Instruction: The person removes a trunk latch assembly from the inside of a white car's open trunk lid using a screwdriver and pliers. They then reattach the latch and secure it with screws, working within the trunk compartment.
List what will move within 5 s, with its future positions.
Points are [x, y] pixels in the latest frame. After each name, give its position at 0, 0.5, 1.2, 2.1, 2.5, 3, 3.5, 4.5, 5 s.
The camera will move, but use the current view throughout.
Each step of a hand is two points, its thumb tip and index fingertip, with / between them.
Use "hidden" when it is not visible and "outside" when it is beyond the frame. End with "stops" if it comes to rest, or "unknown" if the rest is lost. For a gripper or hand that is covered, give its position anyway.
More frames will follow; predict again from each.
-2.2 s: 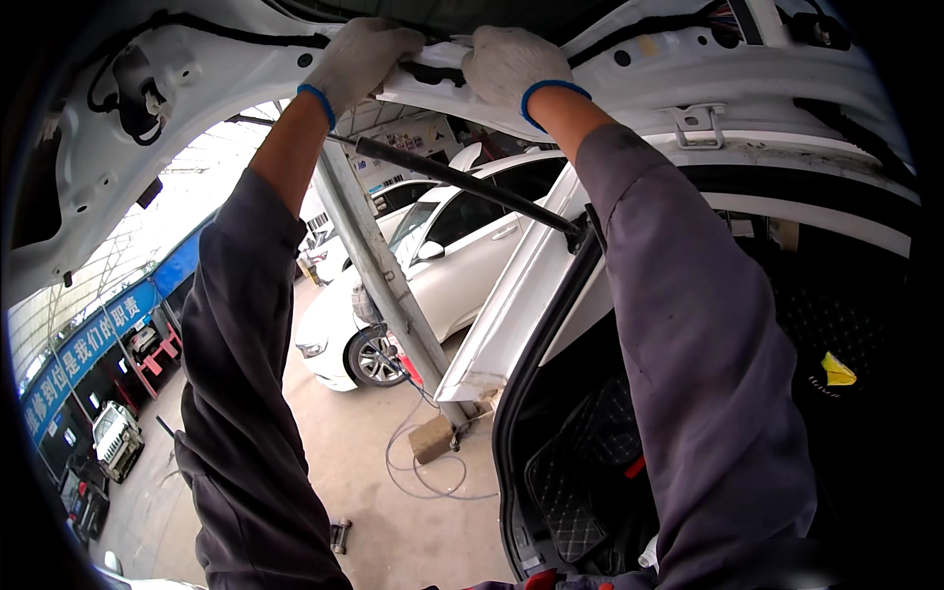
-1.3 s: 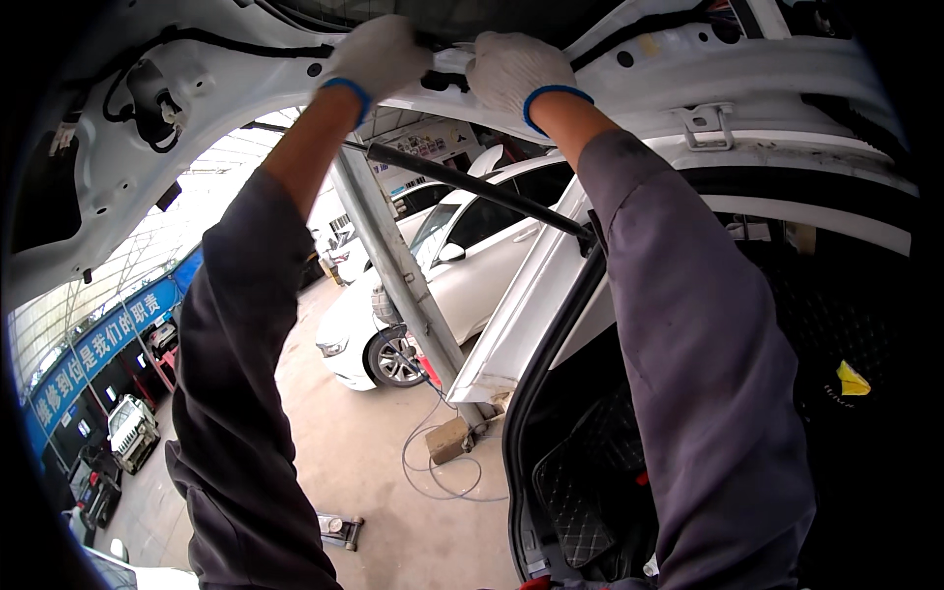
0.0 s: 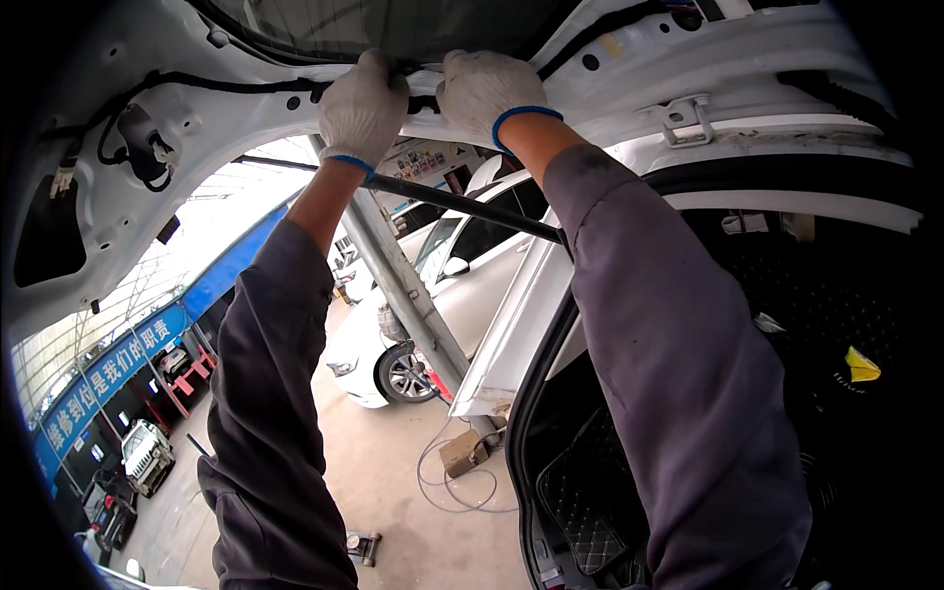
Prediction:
flat metal pry tool with forked tip: hidden hidden hidden hidden hidden [473, 232] [516, 360] [527, 366] [518, 379]
left hand: [395, 74]/[385, 73] [397, 75]/[386, 74] [399, 73]/[385, 71] [395, 78]/[395, 74] [405, 73]/[398, 78] [428, 202]/[445, 181] [530, 346]/[547, 359] [530, 369]/[550, 372] [528, 369]/[543, 373]
right hand: [452, 84]/[459, 77] [458, 81]/[464, 75] [459, 81]/[462, 74] [459, 85]/[465, 76] [460, 81]/[474, 77] [404, 110]/[407, 130] [403, 52]/[432, 61] [485, 14]/[492, 13] outside

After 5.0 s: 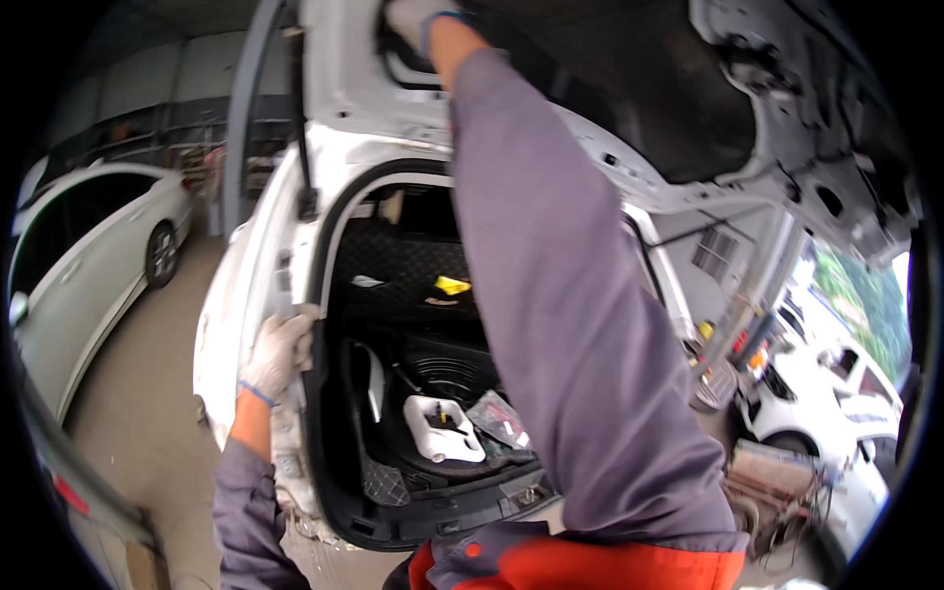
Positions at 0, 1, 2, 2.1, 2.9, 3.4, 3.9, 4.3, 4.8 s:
flat metal pry tool with forked tip: [289, 336] [288, 325] [283, 333] [292, 328] [286, 335] [291, 335] [284, 335] [283, 334] [297, 302]
left hand: [307, 315]/[317, 316] [304, 317]/[314, 316] [304, 320]/[314, 320] [313, 318]/[322, 318] [307, 320]/[314, 321] [308, 319]/[314, 321] [303, 322]/[310, 325] [302, 323]/[309, 326] [321, 272]/[312, 284]
right hand: [422, 10]/[421, 15] outside/[392, 2] [394, 3]/[390, 14] [401, 4]/[398, 15] [399, 5]/[383, 12] outside/[389, 11] [400, 6]/[405, 22] [408, 30]/[399, 47] [338, 361]/[327, 335]

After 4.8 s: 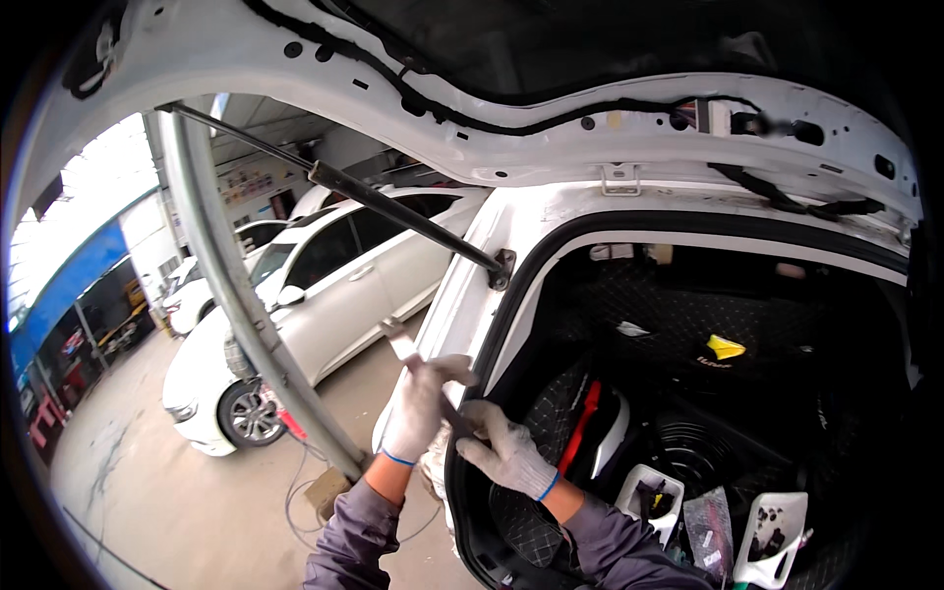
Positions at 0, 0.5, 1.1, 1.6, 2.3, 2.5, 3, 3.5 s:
flat metal pry tool with forked tip: [429, 383] [414, 403] [372, 355] [364, 358] [363, 361] [359, 366] stops
left hand: [431, 369]/[460, 365] [406, 73]/[408, 35] [378, 58]/[361, 56] [372, 52]/[356, 55] [372, 63]/[359, 53] stops
right hand: [462, 442]/[471, 413] [434, 426]/[438, 418] [389, 376]/[392, 375] [386, 385]/[393, 387] [388, 387]/[398, 386] [388, 391]/[395, 390] stops

